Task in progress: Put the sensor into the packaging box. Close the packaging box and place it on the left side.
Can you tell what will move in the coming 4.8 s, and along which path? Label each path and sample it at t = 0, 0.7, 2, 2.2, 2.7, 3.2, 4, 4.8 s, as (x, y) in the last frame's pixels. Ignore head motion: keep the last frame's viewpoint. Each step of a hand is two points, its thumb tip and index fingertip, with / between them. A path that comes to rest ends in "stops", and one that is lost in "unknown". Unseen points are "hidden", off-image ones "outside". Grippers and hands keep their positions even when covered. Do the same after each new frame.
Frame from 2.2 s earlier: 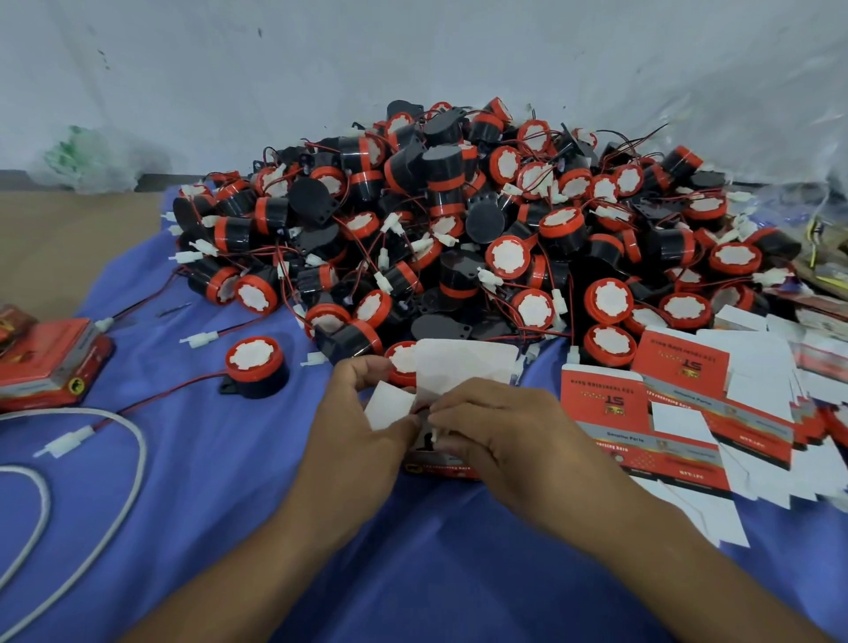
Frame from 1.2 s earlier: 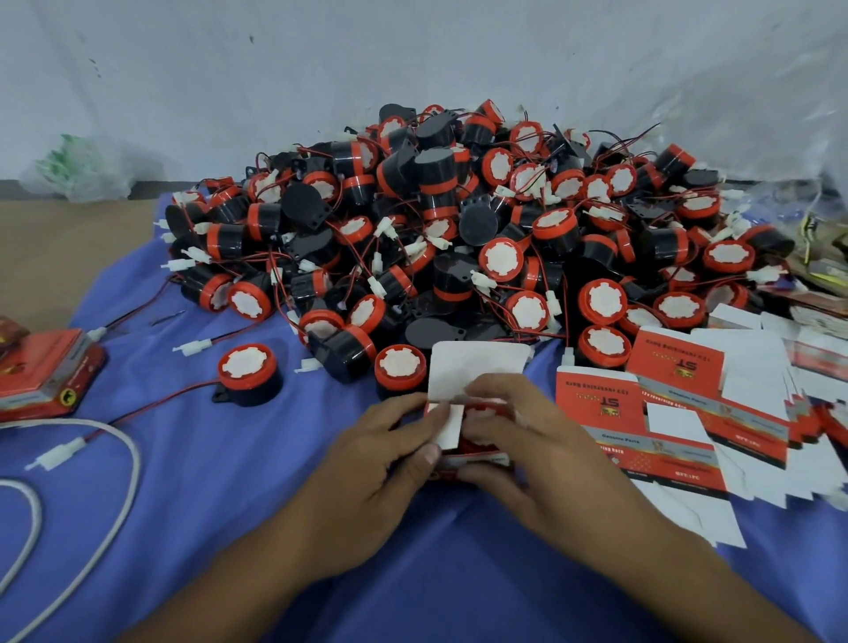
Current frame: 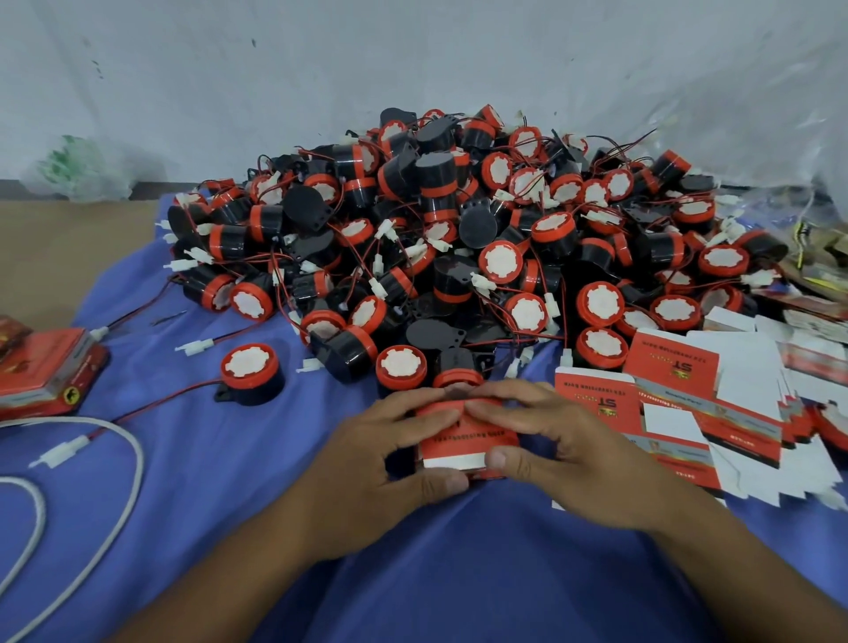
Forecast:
red and white packaging box: (464, 440) (460, 452) (458, 460) (460, 463) (463, 460) (460, 460) (461, 455) (436, 432)
left hand: (463, 471)/(467, 402) (437, 425)/(457, 396) (455, 477)/(464, 387) (441, 451)/(461, 391) (436, 460)/(461, 423) (438, 456)/(459, 415) (437, 464)/(457, 420) (426, 449)/(449, 413)
right hand: (481, 460)/(457, 399) (483, 434)/(466, 400) (478, 447)/(454, 402) (476, 464)/(446, 403) (472, 483)/(456, 401) (479, 464)/(460, 414) (474, 472)/(471, 454) (473, 461)/(469, 430)

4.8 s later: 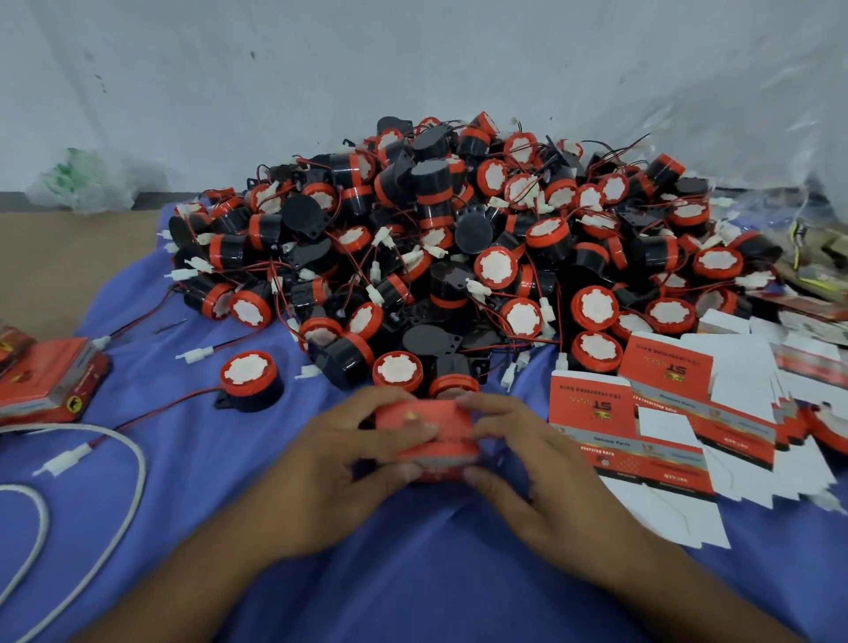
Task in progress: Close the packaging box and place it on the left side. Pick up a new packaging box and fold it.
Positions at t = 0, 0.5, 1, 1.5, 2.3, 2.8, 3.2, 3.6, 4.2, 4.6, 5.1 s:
red and white packaging box: (427, 437) (241, 385) (43, 329) stops
red and white packaging box: (632, 452) (624, 457) (638, 484) (485, 410) (434, 398) (415, 401) (465, 411) (524, 419) (440, 434) (471, 430) (460, 435)
right hand: (468, 466)/(463, 435) (562, 402)/(571, 377) (569, 438)/(588, 388) (592, 325)/(555, 336) (475, 403)/(454, 371) (398, 510)/(458, 343) (467, 394)/(493, 306) (509, 386)/(537, 437) (449, 420)/(426, 384) (479, 384)/(459, 380) (467, 396)/(444, 385)

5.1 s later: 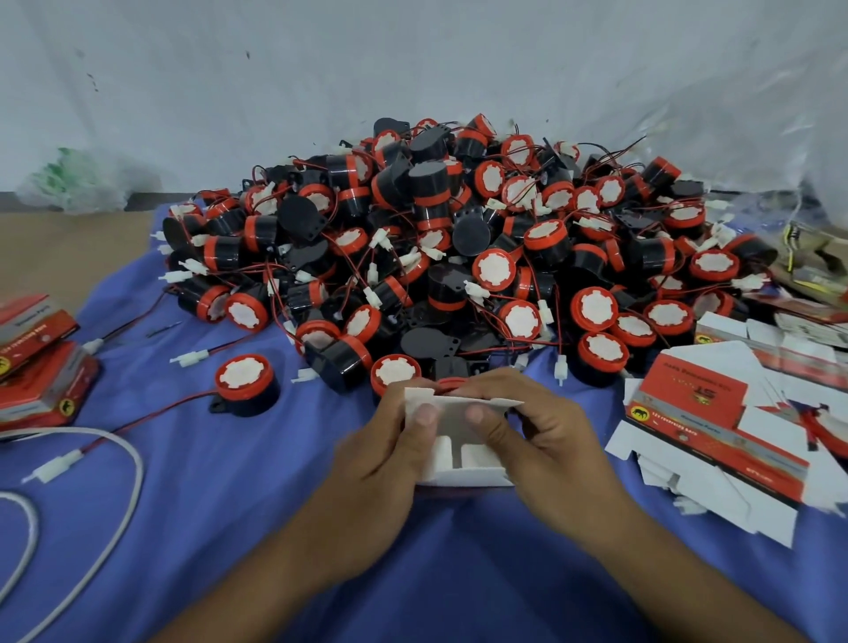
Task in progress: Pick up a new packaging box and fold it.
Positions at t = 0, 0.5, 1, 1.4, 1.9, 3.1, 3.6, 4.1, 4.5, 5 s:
red and white packaging box: (461, 441) (437, 427) (455, 431) (463, 445) (467, 481) (469, 482) (460, 480) (462, 482) (458, 473) (492, 425)
left hand: (420, 426)/(460, 407) (426, 408)/(427, 364) (443, 428)/(434, 437) (511, 504)/(478, 477) (499, 538)/(493, 404) (497, 532)/(480, 411) (487, 533)/(479, 408) (480, 532)/(473, 411) (482, 518)/(469, 402) (475, 481)/(465, 360)
right hand: (467, 400)/(444, 389) (459, 421)/(434, 380) (485, 407)/(465, 384) (469, 422)/(446, 392) (438, 466)/(432, 401) (480, 444)/(455, 385) (469, 435)/(442, 398) (472, 442)/(448, 405) (472, 435)/(444, 401) (474, 486)/(487, 360)

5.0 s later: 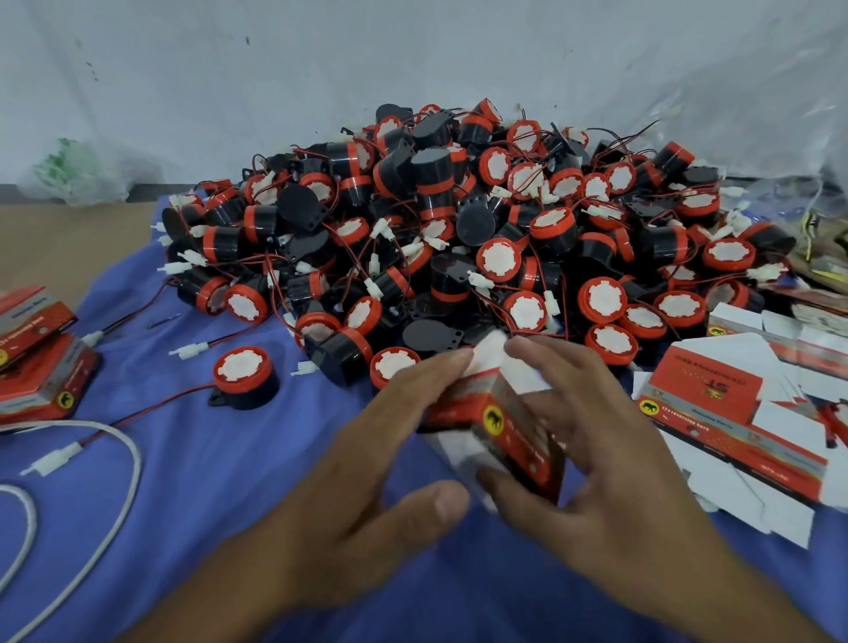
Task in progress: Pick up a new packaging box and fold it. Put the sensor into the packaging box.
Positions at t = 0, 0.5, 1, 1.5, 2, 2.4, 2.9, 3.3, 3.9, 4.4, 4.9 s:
red and white packaging box: (493, 422) (484, 417) (456, 411) (447, 429) (472, 477) (471, 469) (469, 453) (450, 445) (462, 446) (467, 455) (454, 450)
red and black round sensor: hidden hidden hidden hidden (466, 359) (503, 335) (582, 297) (494, 424) (475, 445) (477, 481) hidden
left hand: (474, 480)/(465, 353) (439, 439)/(422, 442) (457, 462)/(400, 434) (442, 485)/(416, 407) (442, 538)/(425, 448) (444, 535)/(427, 439) (449, 520)/(426, 426) (449, 506)/(436, 421) (431, 419)/(438, 446) (474, 457)/(469, 439) (429, 444)/(416, 421)
right hand: (474, 484)/(488, 353) (505, 490)/(521, 450) (473, 450)/(476, 453) (504, 426)/(539, 482) (483, 405)/(463, 342) (473, 358)/(488, 313) (635, 341)/(546, 276) (479, 458)/(469, 387) (477, 455)/(466, 457) (458, 429)/(448, 428) (456, 469)/(434, 441)

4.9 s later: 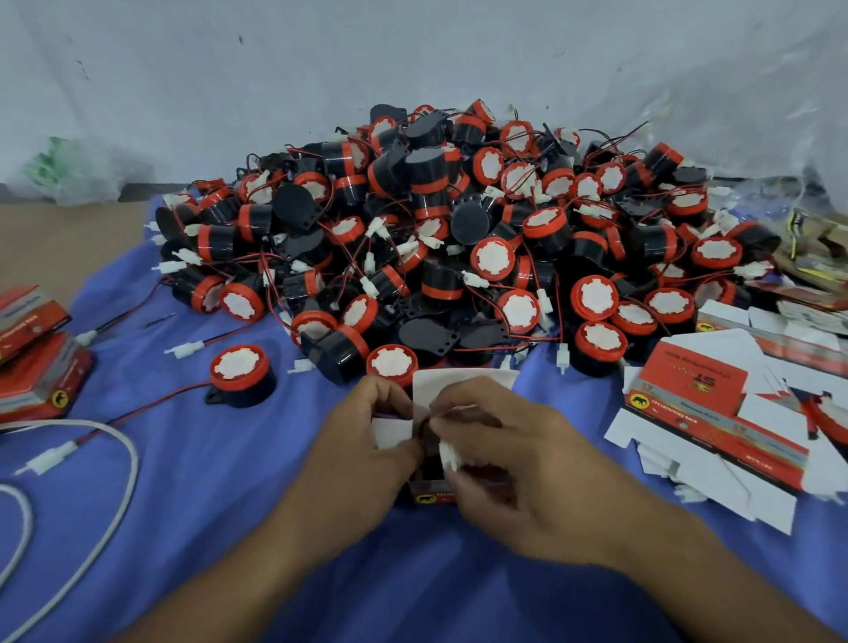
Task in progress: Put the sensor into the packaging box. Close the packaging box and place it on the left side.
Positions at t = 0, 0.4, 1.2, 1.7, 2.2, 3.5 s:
red and white packaging box: (450, 444) (444, 430) (468, 416) (450, 423) (456, 438) (448, 459)
left hand: (426, 439)/(413, 416) (428, 428)/(406, 402) (450, 448)/(457, 436) (429, 429)/(433, 432) (405, 424)/(438, 397) (429, 453)/(449, 417)
right hand: (453, 461)/(431, 435) (429, 446)/(416, 455) (454, 465)/(487, 434) (484, 403)/(476, 423) (469, 438)/(459, 372) (458, 448)/(446, 392)

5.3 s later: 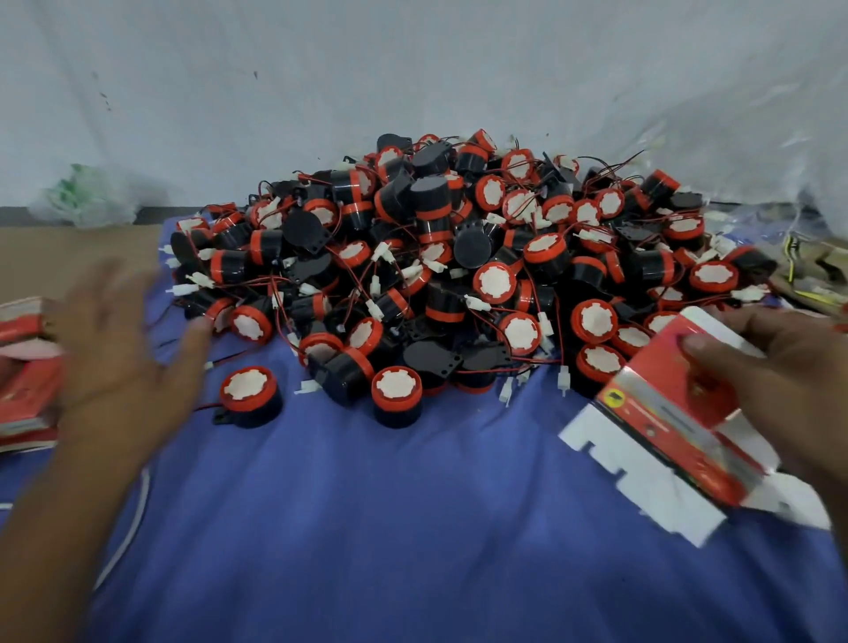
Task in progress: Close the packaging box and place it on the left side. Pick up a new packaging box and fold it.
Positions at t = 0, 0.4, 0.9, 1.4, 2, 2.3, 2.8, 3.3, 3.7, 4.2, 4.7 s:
red and white packaging box: (678, 427) (468, 450) (434, 470) (413, 458) (483, 437) (433, 451) (437, 460) (462, 475) (468, 455) (412, 425) (424, 424)
left hand: (240, 300)/(199, 273) (464, 450)/(474, 404) (405, 460)/(448, 418) (418, 439)/(424, 361) (468, 407)/(482, 392) (446, 433)/(426, 402) (447, 428)/(457, 387) (497, 504)/(466, 397) (464, 451)/(465, 393) (421, 426)/(422, 384) (372, 368)/(429, 377)
right hand: (690, 334)/(690, 329) (511, 381)/(500, 387) (481, 391)/(463, 392) (376, 491)/(403, 366) (489, 407)/(474, 405) (426, 436)/(425, 399) (428, 446)/(414, 403) (459, 410)/(452, 414) (452, 407)/(451, 417) (423, 435)/(416, 386) (437, 415)/(420, 382)

